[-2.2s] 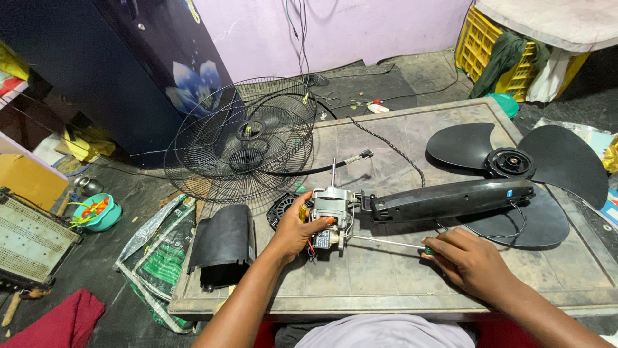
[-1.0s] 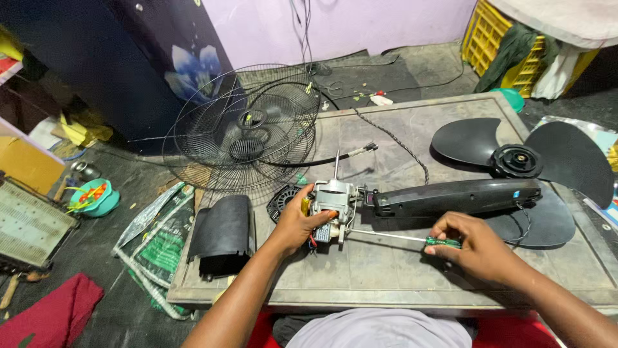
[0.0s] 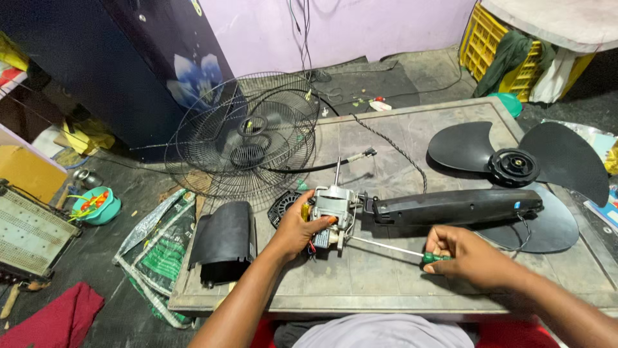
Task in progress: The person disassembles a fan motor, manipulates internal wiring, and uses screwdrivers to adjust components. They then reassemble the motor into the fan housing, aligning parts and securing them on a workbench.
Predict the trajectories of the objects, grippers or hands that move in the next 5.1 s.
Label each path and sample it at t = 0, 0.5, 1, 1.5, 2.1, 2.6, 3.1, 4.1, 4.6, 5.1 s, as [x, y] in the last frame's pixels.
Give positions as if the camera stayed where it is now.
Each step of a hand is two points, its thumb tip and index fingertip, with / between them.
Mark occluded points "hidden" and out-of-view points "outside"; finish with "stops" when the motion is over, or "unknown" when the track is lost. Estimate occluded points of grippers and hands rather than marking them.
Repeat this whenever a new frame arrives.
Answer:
green-handled screwdriver: [413, 253] [411, 246] [413, 248] [410, 251] [411, 245] [423, 264] [420, 265] [427, 263] stops
small yellow screwdriver: [305, 211] [306, 208] [306, 211] [304, 211] [305, 203] [302, 203] [313, 211] [343, 254] stops
left hand: [333, 219]/[320, 192] [331, 219]/[319, 190] [333, 221]/[319, 192] [330, 218]/[317, 190] [331, 217]/[318, 190] [331, 213]/[325, 200] [316, 217]/[325, 210] [210, 213]/[196, 196] [235, 225]/[200, 196] [251, 266]/[240, 197]
right hand: [423, 268]/[431, 261] [420, 261]/[420, 264] [422, 248]/[424, 250] [415, 260]/[410, 245] [416, 258]/[418, 253] [425, 270]/[424, 258] [414, 267]/[414, 244] [462, 222]/[460, 209] [442, 231]/[444, 198] [436, 240]/[435, 215]

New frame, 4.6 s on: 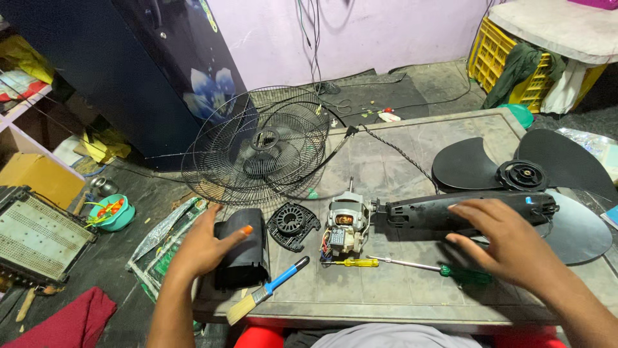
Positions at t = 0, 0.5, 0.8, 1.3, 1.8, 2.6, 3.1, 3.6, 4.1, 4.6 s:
black plastic motor housing: [242, 249] [247, 246] [247, 249] [236, 252] [338, 264] [325, 262] [208, 204] [237, 226] [230, 234] [264, 225]
blue-handled paintbrush: [267, 289] [267, 289] [267, 289] [267, 289] [267, 289] [267, 289] [267, 289] [263, 292] [310, 269] [320, 233]
left hand: [249, 232]/[216, 203] [265, 272]/[255, 204] [247, 281]/[258, 207] [215, 253]/[234, 189] [295, 269]/[317, 255] [318, 301]/[302, 227] [216, 220]/[208, 201] [220, 239]/[200, 207] [218, 250]/[209, 213] [239, 230]/[248, 214]
right hand: [454, 240]/[456, 207] [449, 249]/[447, 224] [446, 248]/[445, 222] [439, 256]/[436, 225] [352, 303]/[392, 249] [370, 284]/[363, 223] [457, 207]/[447, 181] [292, 287]/[280, 268] [363, 275]/[344, 256] [352, 257]/[333, 231]

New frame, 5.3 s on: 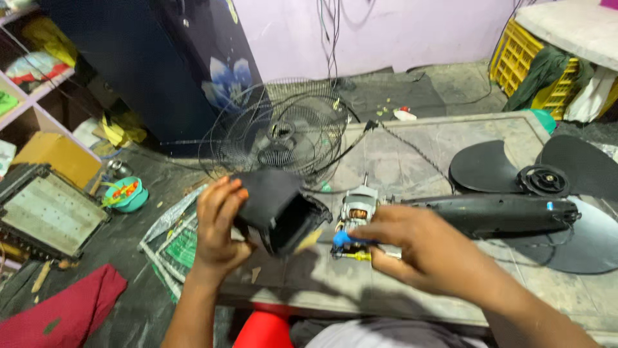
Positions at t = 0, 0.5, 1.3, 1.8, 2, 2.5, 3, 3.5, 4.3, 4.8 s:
black plastic motor housing: [278, 211] [289, 226] [297, 231] [283, 214] [282, 210] [278, 217] [284, 218] [267, 216] [274, 215] [274, 214]
blue-handled paintbrush: [342, 238] [313, 223] [328, 247] [323, 230] [339, 188] [318, 232] [328, 173] [367, 286] stops
left hand: [250, 222]/[244, 191] [263, 242]/[271, 197] [268, 242]/[279, 201] [281, 253]/[258, 190] [275, 253]/[249, 190] [269, 268]/[258, 195] [275, 262]/[260, 195] [246, 219]/[257, 216] [253, 222]/[264, 224] [255, 221]/[266, 216]
right hand: [375, 265]/[351, 243] [333, 247]/[322, 226] [349, 257]/[339, 252] [339, 244]/[347, 236] [352, 214]/[356, 200] [342, 247]/[346, 233] [350, 198]/[360, 183] [385, 301]/[383, 286] [385, 221]/[379, 207] [381, 215]/[377, 178]

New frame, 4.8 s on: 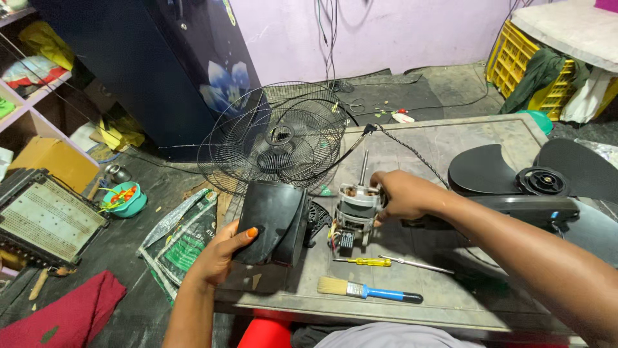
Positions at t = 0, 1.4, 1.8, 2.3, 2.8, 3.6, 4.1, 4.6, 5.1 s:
black plastic motor housing: [273, 224] [302, 242] [314, 243] [287, 233] [324, 242] [309, 232] [312, 232] [315, 234] [339, 241]
fan motor with black arm: [427, 215] [467, 217] [446, 200] [401, 205] [418, 237] [432, 237] [442, 248] [446, 238] [444, 222]
left hand: [254, 232]/[265, 226] [311, 281]/[297, 208] [304, 259]/[307, 221] [277, 250]/[283, 210] [308, 249]/[311, 215] [287, 248]/[299, 209] [288, 239]/[304, 210] [300, 248]/[304, 213] [352, 266]/[317, 206]
right hand: [380, 224]/[375, 187] [375, 239]/[359, 191] [345, 216]/[338, 193] [391, 246]/[374, 173] [424, 258]/[412, 231] [397, 262]/[393, 214] [399, 267]/[404, 223] [406, 257]/[398, 215] [413, 243]/[400, 206]

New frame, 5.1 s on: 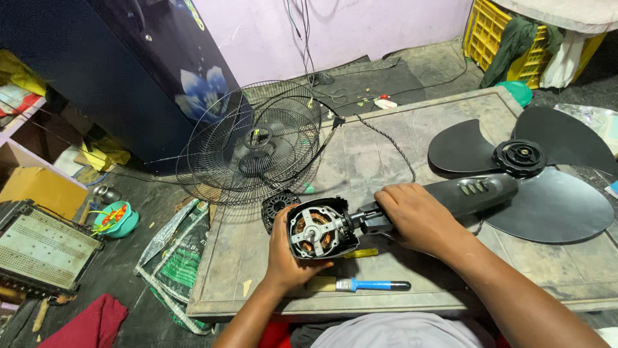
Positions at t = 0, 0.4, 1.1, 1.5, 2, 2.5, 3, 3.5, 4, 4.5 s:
black plastic motor housing: [321, 237] [325, 233] [323, 233] [322, 230] [320, 231] [321, 231] [321, 231] [321, 231] [310, 223] [305, 223]
fan motor with black arm: [410, 210] [408, 203] [408, 202] [411, 201] [407, 201] [407, 197] [409, 198] [407, 196] [402, 189] [401, 187]
round black vented cover plate: [278, 209] [278, 209] [278, 209] [278, 209] [278, 209] [274, 214] [281, 225] [274, 233] stops
left hand: [335, 261]/[294, 205] [326, 228]/[315, 195] [309, 202]/[315, 200] [315, 210]/[315, 194] [319, 254]/[295, 176] [264, 222]/[266, 202] [283, 245]/[282, 196] [303, 253]/[285, 179] [310, 232]/[291, 177] [286, 227]/[274, 178]
right hand: [394, 230]/[377, 195] [389, 227]/[373, 193] [387, 227]/[375, 193] [382, 225]/[377, 190] [383, 224]/[374, 186] [388, 218]/[378, 190] [387, 219]/[378, 189] [387, 218]/[378, 190] [375, 211]/[370, 181] [373, 202]/[367, 172]

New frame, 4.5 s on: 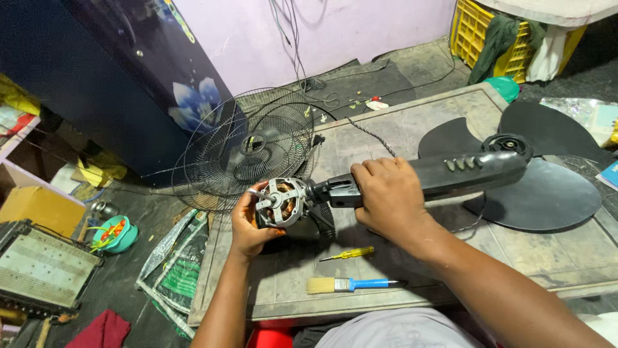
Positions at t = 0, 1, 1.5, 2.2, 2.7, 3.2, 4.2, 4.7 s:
black plastic motor housing: [301, 226] [300, 223] [300, 223] [294, 220] [287, 223] [292, 218] [299, 224] [303, 228]
fan motor with black arm: [391, 186] [390, 201] [390, 201] [381, 180] [375, 191] [379, 195] [394, 207] [394, 206]
left hand: [282, 231]/[268, 184] [286, 213]/[275, 190] [281, 204]/[275, 181] [288, 225]/[265, 178] [290, 230]/[256, 173] [293, 225]/[264, 177] [296, 235]/[284, 181] [262, 253]/[253, 225]
right hand: [365, 202]/[357, 174] [363, 220]/[364, 195] [361, 218]/[364, 193] [341, 200]/[350, 177] [342, 207]/[347, 186] [345, 210]/[351, 186] [369, 226]/[367, 199] [368, 225]/[367, 195]

